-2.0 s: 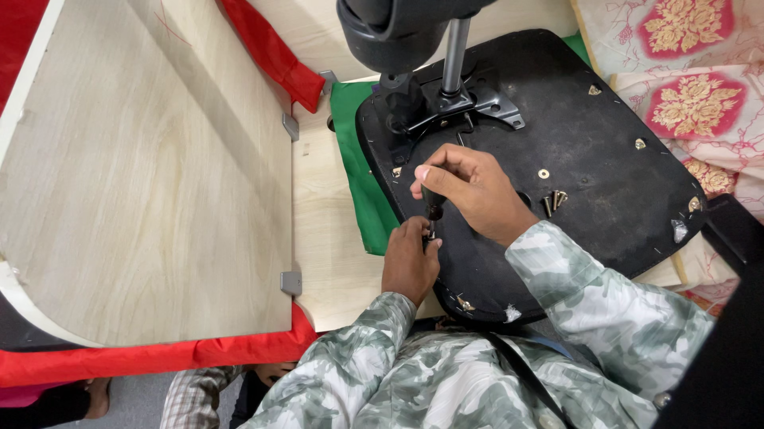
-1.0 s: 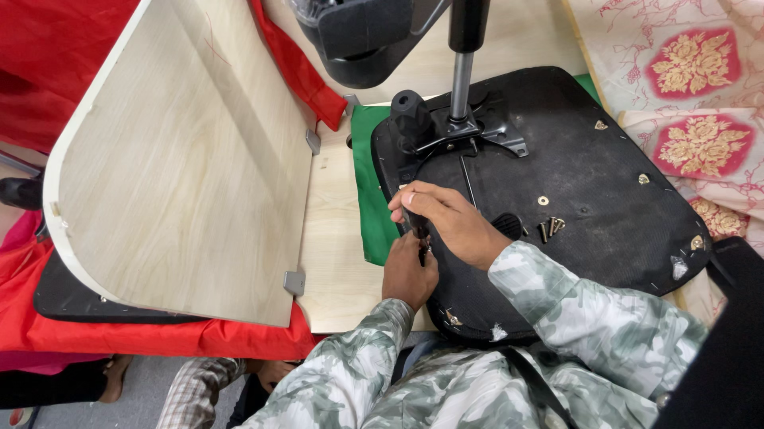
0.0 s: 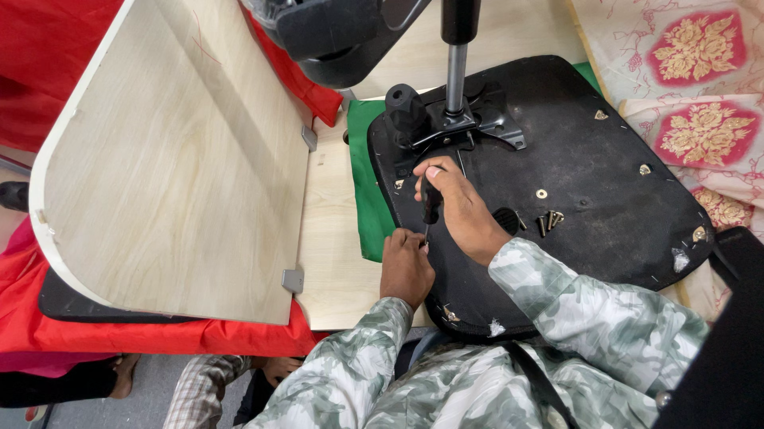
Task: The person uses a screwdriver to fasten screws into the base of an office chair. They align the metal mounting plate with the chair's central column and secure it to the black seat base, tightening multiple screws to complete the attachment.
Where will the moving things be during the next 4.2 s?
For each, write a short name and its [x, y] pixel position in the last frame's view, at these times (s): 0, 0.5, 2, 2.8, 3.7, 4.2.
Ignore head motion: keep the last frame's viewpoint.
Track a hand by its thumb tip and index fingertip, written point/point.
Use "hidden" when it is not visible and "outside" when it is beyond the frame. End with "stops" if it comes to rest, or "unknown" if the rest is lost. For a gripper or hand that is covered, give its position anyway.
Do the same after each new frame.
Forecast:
right hand: [434, 169]/[416, 180] [404, 205]/[420, 204] [410, 180]/[410, 194] [418, 192]/[415, 199] [434, 171]/[414, 187] [414, 181]/[420, 196]

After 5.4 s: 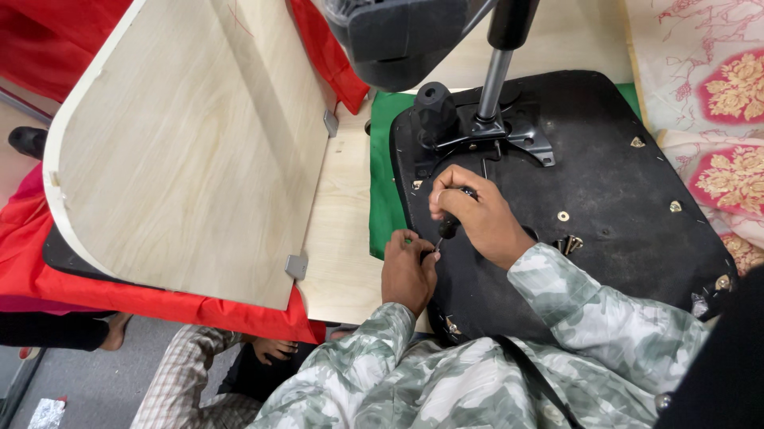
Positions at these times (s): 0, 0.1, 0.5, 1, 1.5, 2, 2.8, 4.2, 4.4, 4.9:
black-handled screwdriver: [449, 224] [448, 224] [439, 223] [432, 215] [440, 214] [422, 207] [429, 220] [424, 228] [431, 232] [438, 224]
right hand: [439, 192]/[438, 203] [436, 194]/[430, 209] [440, 194]/[416, 206] [408, 218]/[433, 212] [416, 205]/[412, 217] [406, 211]/[414, 213] [422, 182]/[409, 193] [410, 210]/[413, 212] [420, 202]/[400, 200] [414, 203]/[416, 215]

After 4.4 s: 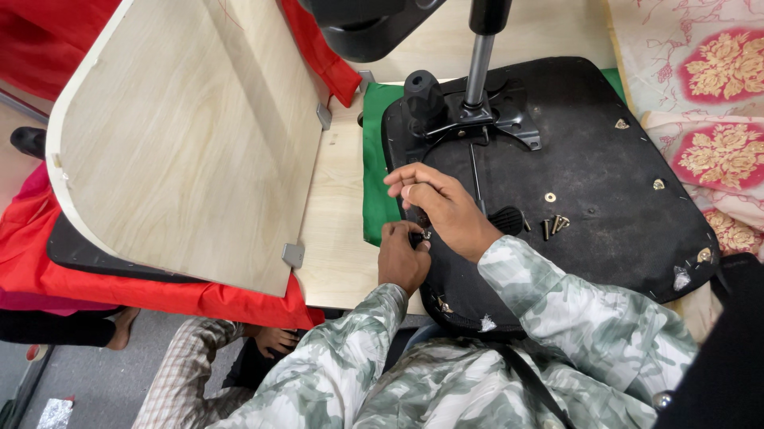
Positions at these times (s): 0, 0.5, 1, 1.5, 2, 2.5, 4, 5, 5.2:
black-handled screwdriver: [419, 214] [426, 207] [423, 199] [421, 192] [415, 196] [417, 204] [439, 187] [436, 199] [440, 191]
left hand: [426, 244]/[418, 232] [427, 244]/[423, 232] [431, 246]/[425, 224] [431, 250]/[423, 234] [429, 242]/[425, 229] [437, 245]/[428, 236] stops
right hand: [407, 185]/[388, 185] [402, 188]/[405, 200] [422, 156]/[410, 172] [402, 185]/[422, 189] [390, 182]/[389, 193] [395, 185]/[410, 191] [416, 168]/[413, 185] [416, 182]/[434, 185] [419, 177]/[418, 183]

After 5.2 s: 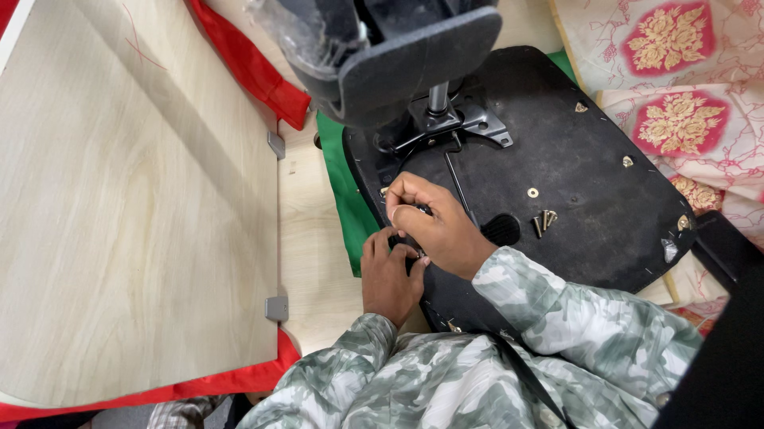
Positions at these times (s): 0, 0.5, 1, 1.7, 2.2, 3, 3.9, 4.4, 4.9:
black-handled screwdriver: [421, 223] [415, 218] [431, 210] [574, 225] [561, 235] [564, 235] [565, 235] [569, 237] [574, 237]
left hand: [425, 262]/[413, 259] [419, 263]/[416, 250] [422, 260]/[414, 256] [424, 258]/[412, 255] [422, 260]/[411, 259] [416, 260]/[417, 253] [418, 259]/[420, 253] [475, 174]/[427, 167] [461, 174]/[446, 162]
right hand: [396, 211]/[396, 218] [404, 198]/[391, 204] [399, 201]/[407, 208] [613, 196]/[610, 199] [606, 204]/[601, 204] [604, 202]/[599, 205] [604, 201]/[601, 201] [609, 202]/[607, 204] [610, 198]/[609, 202]

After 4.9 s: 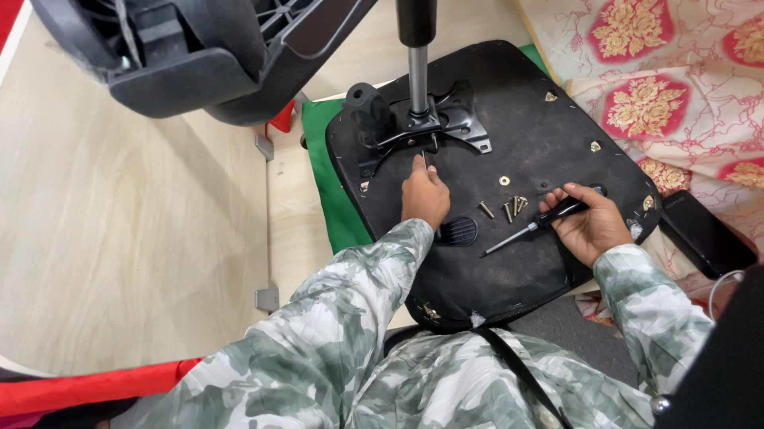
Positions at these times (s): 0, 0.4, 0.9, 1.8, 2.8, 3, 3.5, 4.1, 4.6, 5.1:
black-handled screwdriver: [540, 223] [539, 218] [542, 217] [539, 220] [511, 184] [474, 152] [473, 163] [503, 179] [526, 186] [566, 188]
chair base with column and metal mounting plate: [419, 112] [429, 117] [436, 121] [436, 121] [420, 130] [437, 125] [438, 125] [485, 123] [504, 130] [499, 136]
bunch of screws and washers: [512, 207] [512, 207] [512, 207] [488, 219] [461, 246] stops
left hand: [431, 168]/[419, 157] [424, 175]/[414, 159] [489, 181]/[469, 150] [504, 222]/[504, 208] [422, 194]/[404, 184] [415, 200]/[409, 197] [410, 214]/[413, 203] [416, 180]/[425, 169] [423, 165]/[431, 156] [410, 176]/[409, 167]
right hand: [570, 185]/[570, 188] [566, 180]/[567, 183] [571, 178]/[573, 180] [563, 179]/[563, 184] [468, 158]/[467, 144] [462, 167]/[462, 144] [467, 177]/[465, 155] [490, 184]/[501, 163] [502, 188]/[519, 174] [541, 194]/[563, 169]

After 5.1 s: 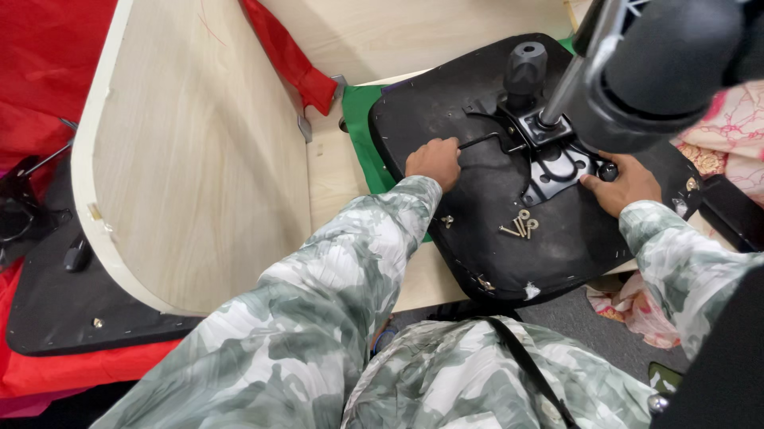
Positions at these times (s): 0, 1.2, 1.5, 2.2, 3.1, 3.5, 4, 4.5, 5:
black-handled screwdriver: [608, 174] [611, 160] [611, 160] [622, 152] [615, 152] [612, 153] [617, 152] [638, 206] [644, 214]
chair base with column and metal mounting plate: [547, 120] [525, 125] [525, 126] [524, 125] [519, 123] [517, 126] [520, 125] stops
left hand: [455, 161]/[453, 152] [508, 187]/[501, 180] [507, 188]/[501, 180] [509, 186]/[500, 187] [500, 188]/[495, 190] [500, 190]/[495, 191] [500, 194]/[497, 193] [506, 195]/[498, 185] [506, 197]/[501, 196]
right hand: [582, 180]/[603, 156] [587, 166]/[597, 163] [588, 166]/[596, 162] [595, 163]/[596, 160] [586, 160]/[598, 160] [585, 161]/[598, 157] [590, 165]/[591, 161] [604, 153]/[601, 153] [594, 161]/[604, 169]

